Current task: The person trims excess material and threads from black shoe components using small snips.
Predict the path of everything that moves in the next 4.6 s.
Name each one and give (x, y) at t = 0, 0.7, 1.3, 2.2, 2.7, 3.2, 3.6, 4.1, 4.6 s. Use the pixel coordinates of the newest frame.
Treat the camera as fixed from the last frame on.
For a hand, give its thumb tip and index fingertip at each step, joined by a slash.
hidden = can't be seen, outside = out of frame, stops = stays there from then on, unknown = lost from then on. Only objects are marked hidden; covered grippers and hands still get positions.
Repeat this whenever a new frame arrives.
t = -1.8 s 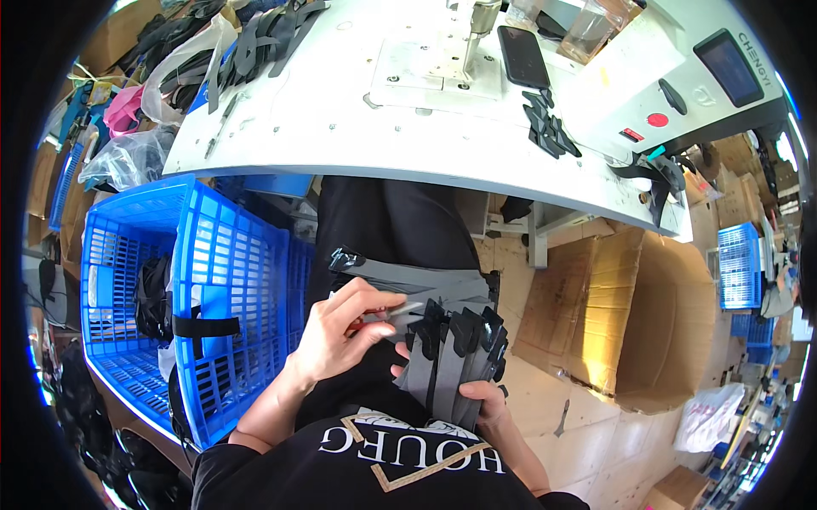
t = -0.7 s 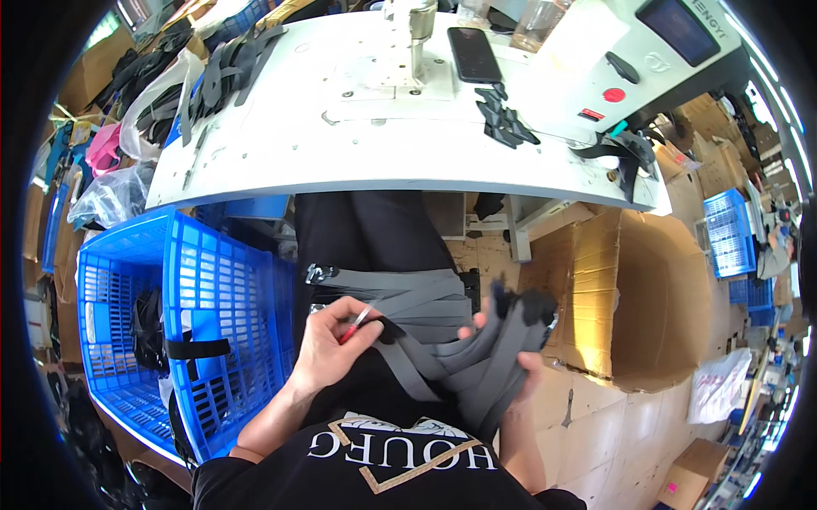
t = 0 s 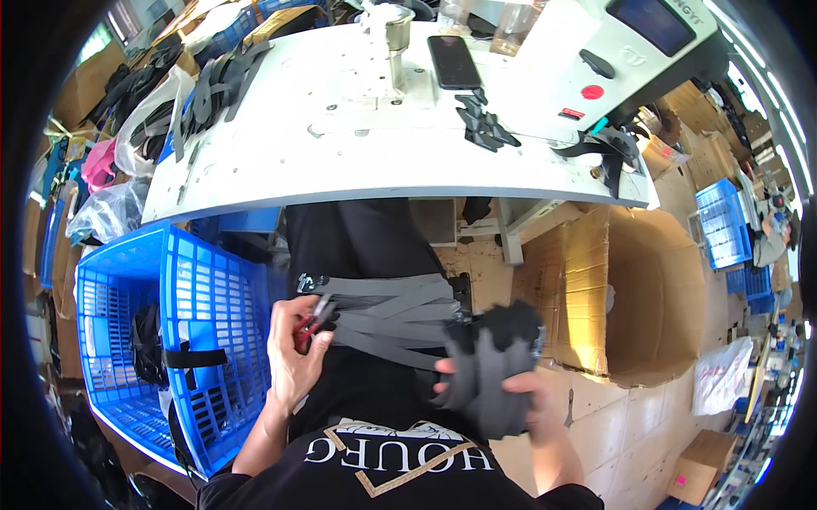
red-handled thread snips: (314, 323) (376, 354) (401, 343) (400, 343) (362, 341) (300, 321) (370, 352) (383, 352) (387, 356)
bundle of grey straps with black tips: (495, 367) (446, 373) (447, 375) (449, 377) (484, 367) (595, 339) (461, 386) stops
grey strap with black tip: hidden (413, 392) (412, 396) (413, 396) (432, 399) (389, 354) hidden hidden hidden
left hand: (332, 328)/(315, 304) (375, 368)/(378, 343) (391, 361)/(403, 332) (415, 367)/(417, 333) (391, 353)/(385, 351) (317, 322)/(303, 317) (381, 366)/(383, 337) (374, 363)/(379, 344) (379, 362)/(384, 347)
right hand: (521, 378)/(469, 338) (465, 400)/(409, 372) (467, 401)/(411, 362) (462, 402)/(411, 363) (501, 378)/(450, 342) (611, 362)/(581, 294) (480, 425)/(426, 380) (473, 425)/(423, 379) (473, 426)/(425, 380)

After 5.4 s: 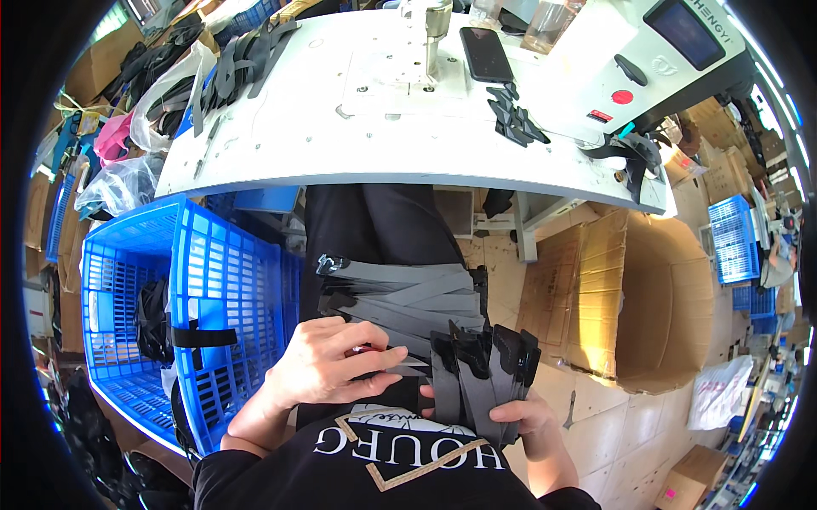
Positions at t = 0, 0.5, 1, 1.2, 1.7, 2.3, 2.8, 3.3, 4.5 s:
red-handled thread snips: (396, 363) (398, 370) (410, 345) (403, 350) (326, 313) (399, 352) (409, 347) (423, 348) (427, 310)
bundle of grey straps with black tips: (483, 377) (482, 378) (483, 379) (491, 377) (600, 347) (484, 372) (483, 373) (481, 375) (476, 378)
grey strap with black tip: (444, 386) (444, 387) (443, 389) (443, 393) (405, 342) hidden hidden hidden hidden
left hand: (392, 375)/(399, 356) (395, 375)/(404, 357) (435, 360)/(426, 338) (428, 361)/(415, 350) (345, 305)/(333, 314) (396, 363)/(398, 338) (404, 360)/(414, 335) (420, 362)/(428, 340) (441, 345)/(446, 310)
right hand: (499, 416)/(445, 365) (500, 414)/(447, 362) (496, 414)/(447, 360) (500, 408)/(452, 364) (618, 362)/(598, 296) (494, 404)/(445, 354) (495, 406)/(445, 359) (495, 411)/(444, 358) (492, 415)/(434, 366)

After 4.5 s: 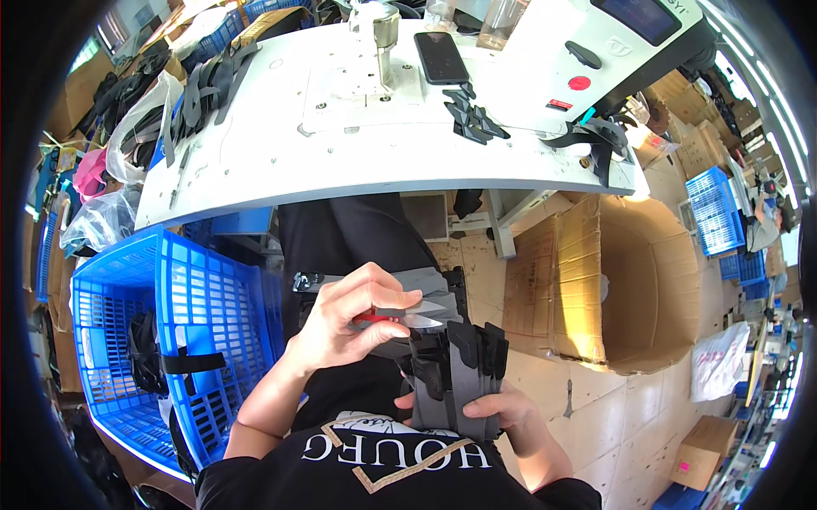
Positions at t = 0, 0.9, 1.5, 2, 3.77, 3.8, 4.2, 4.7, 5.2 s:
red-handled thread snips: (398, 315) (426, 372) (302, 326) (381, 359) (376, 335) (377, 340) (316, 321) (325, 326) (405, 353)
bundle of grey straps with black tips: (457, 377) (483, 368) (572, 340) (470, 374) (464, 378) (464, 377) (535, 349) (496, 354) (466, 364)
grey strap with black tip: (430, 389) (445, 402) (393, 349) hidden hidden hidden hidden hidden hidden
grey strap with black tip: hidden hidden hidden hidden (418, 397) (419, 397) (406, 352) (394, 354) hidden
left hand: (416, 348)/(417, 313) (421, 367)/(427, 362) (319, 332)/(303, 327) (381, 372)/(386, 346) (406, 352)/(400, 349) (407, 358)/(401, 354) (353, 313)/(347, 314) (337, 335)/(324, 310) (399, 367)/(403, 343)
right hand: (476, 413)/(415, 370) (491, 378)/(442, 352) (588, 353)/(558, 296) (484, 410)/(432, 360) (477, 408)/(430, 353) (477, 407)/(430, 351) (545, 358)/(502, 319) (508, 372)/(446, 347) (479, 384)/(417, 387)

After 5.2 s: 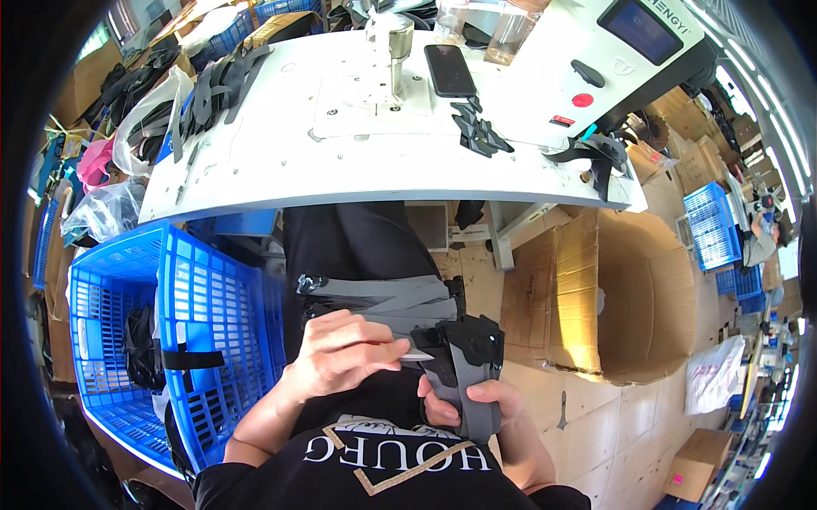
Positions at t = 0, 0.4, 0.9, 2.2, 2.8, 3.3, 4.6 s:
red-handled thread snips: (408, 356) (418, 336) (408, 357) (397, 346) (292, 329) (399, 342) (396, 350)
bundle of grey straps with black tips: (467, 367) (461, 373) (469, 367) (472, 356) (546, 328) (461, 369) (453, 374)
grey strap with black tip: hidden hidden hidden (443, 378) (386, 356) hidden hidden
left hand: (401, 369)/(407, 345) (415, 353)/(420, 323) (423, 376)/(426, 341) (422, 356)/(400, 352) (320, 332)/(295, 320) (402, 360)/(409, 329) (395, 369)/(408, 341)
right hand: (479, 387)/(418, 389) (476, 395)/(417, 397) (464, 392)/(420, 383) (457, 379)/(441, 355) (535, 347)/(506, 328) (463, 392)/(415, 394) (451, 403)/(410, 397)

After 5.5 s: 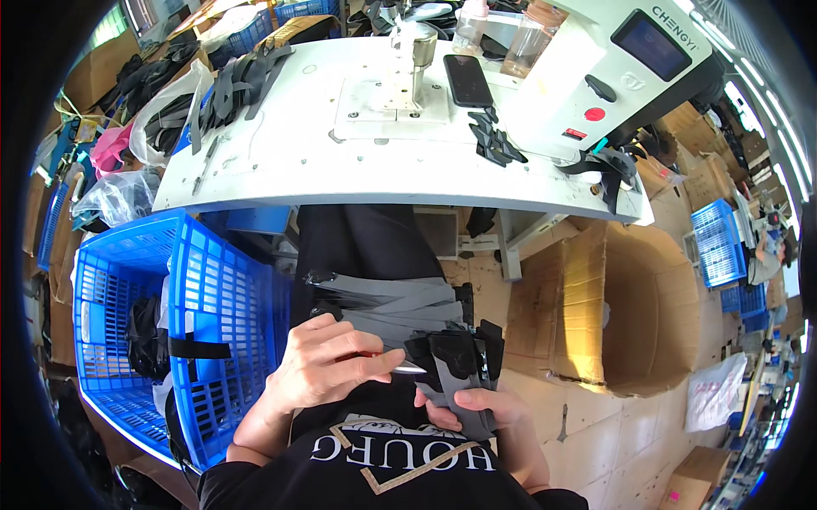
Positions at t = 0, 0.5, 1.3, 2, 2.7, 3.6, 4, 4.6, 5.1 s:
red-handled thread snips: (396, 365) (387, 377) (387, 344) (389, 338) (334, 325) (376, 326) (348, 333) (388, 333) (399, 330)
bundle of grey straps with black tips: (463, 371) (466, 376) (461, 365) (474, 352) (497, 339) (459, 353) (517, 329) (482, 337) (478, 337)
grey strap with black tip: hidden hidden hidden (444, 376) (402, 351) hidden hidden hidden hidden
left hand: (390, 385)/(401, 361) (393, 393)/(405, 370) (413, 369)/(406, 320) (409, 339)/(396, 329) (360, 336)/(335, 306) (395, 343)/(384, 311) (365, 328)/(350, 330) (406, 351)/(414, 323) (426, 345)/(415, 318)
right hand: (466, 395)/(420, 398) (464, 399)/(421, 403) (452, 391)/(419, 386) (457, 353)/(432, 346) (505, 344)/(464, 356) (453, 367)/(427, 376) (498, 331)/(476, 324) (471, 351)/(440, 343) (459, 354)/(439, 338)

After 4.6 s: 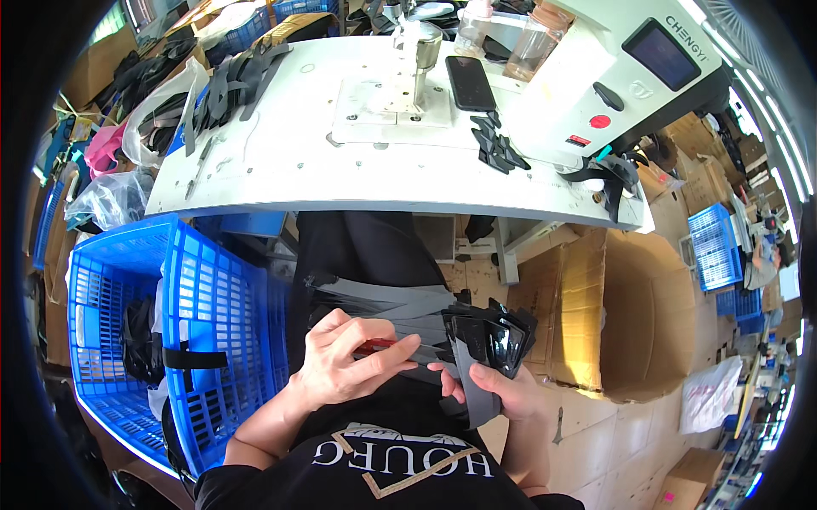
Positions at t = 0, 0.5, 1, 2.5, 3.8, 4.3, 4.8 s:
red-handled thread snips: (389, 347) (400, 343) (315, 359) (371, 359) (392, 343) (409, 350) (406, 361)
bundle of grey straps with black tips: (485, 351) (481, 351) (548, 325) (501, 340) (484, 354) (485, 351) (482, 347)
grey strap with black tip: (467, 376) (461, 376) (412, 366) hidden hidden hidden hidden
left hand: (407, 363)/(417, 338) (428, 359)/(417, 331) (328, 350)/(318, 366) (384, 356)/(375, 348) (417, 362)/(415, 331) (438, 363)/(431, 323) (422, 346)/(417, 342)
right hand: (475, 367)/(442, 355) (462, 368)/(441, 351) (537, 331)/(507, 330) (481, 345)/(467, 344) (459, 373)/(443, 380) (449, 373)/(439, 378) (454, 365)/(450, 360)

